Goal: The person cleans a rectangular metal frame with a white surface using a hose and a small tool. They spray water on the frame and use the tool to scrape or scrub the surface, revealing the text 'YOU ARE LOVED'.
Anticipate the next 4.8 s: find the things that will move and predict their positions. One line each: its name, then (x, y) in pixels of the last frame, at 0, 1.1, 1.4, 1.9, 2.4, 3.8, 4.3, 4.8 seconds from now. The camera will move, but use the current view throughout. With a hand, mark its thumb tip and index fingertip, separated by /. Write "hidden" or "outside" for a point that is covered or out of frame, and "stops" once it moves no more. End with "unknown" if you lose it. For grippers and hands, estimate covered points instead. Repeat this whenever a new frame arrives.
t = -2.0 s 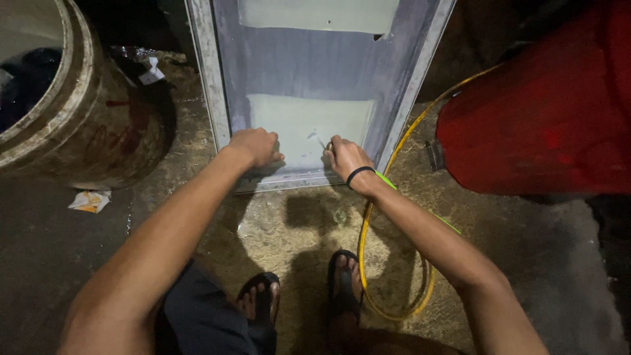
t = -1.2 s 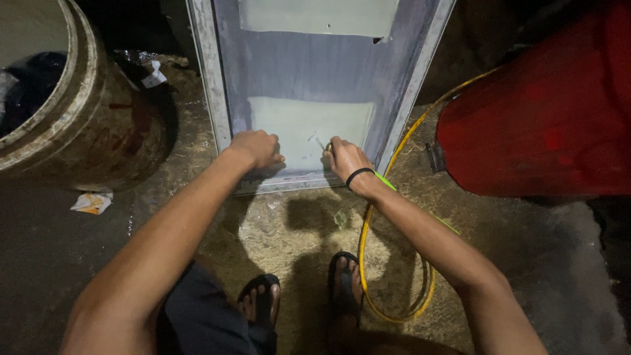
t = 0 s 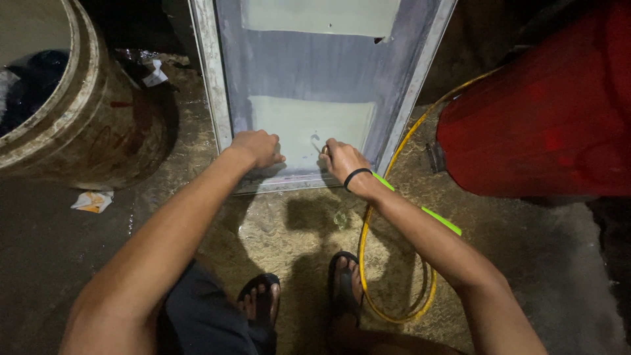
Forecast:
left hand: (284, 159)/(273, 147) (285, 159)/(275, 146) (283, 159)/(273, 147) (283, 157)/(273, 147) (284, 159)/(274, 147) outside outside outside
right hand: (323, 157)/(328, 151) (331, 154)/(336, 147) (327, 157)/(330, 148) (329, 158)/(334, 149) (329, 154)/(334, 145) (493, 235)/(499, 230) unknown

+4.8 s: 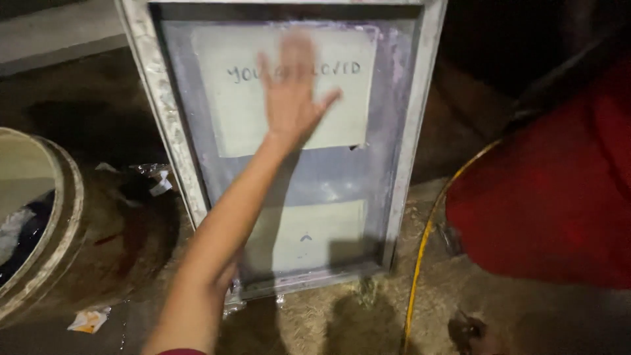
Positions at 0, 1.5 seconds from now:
left hand: (349, 99)/(322, 49) (189, 73)/(148, 64)

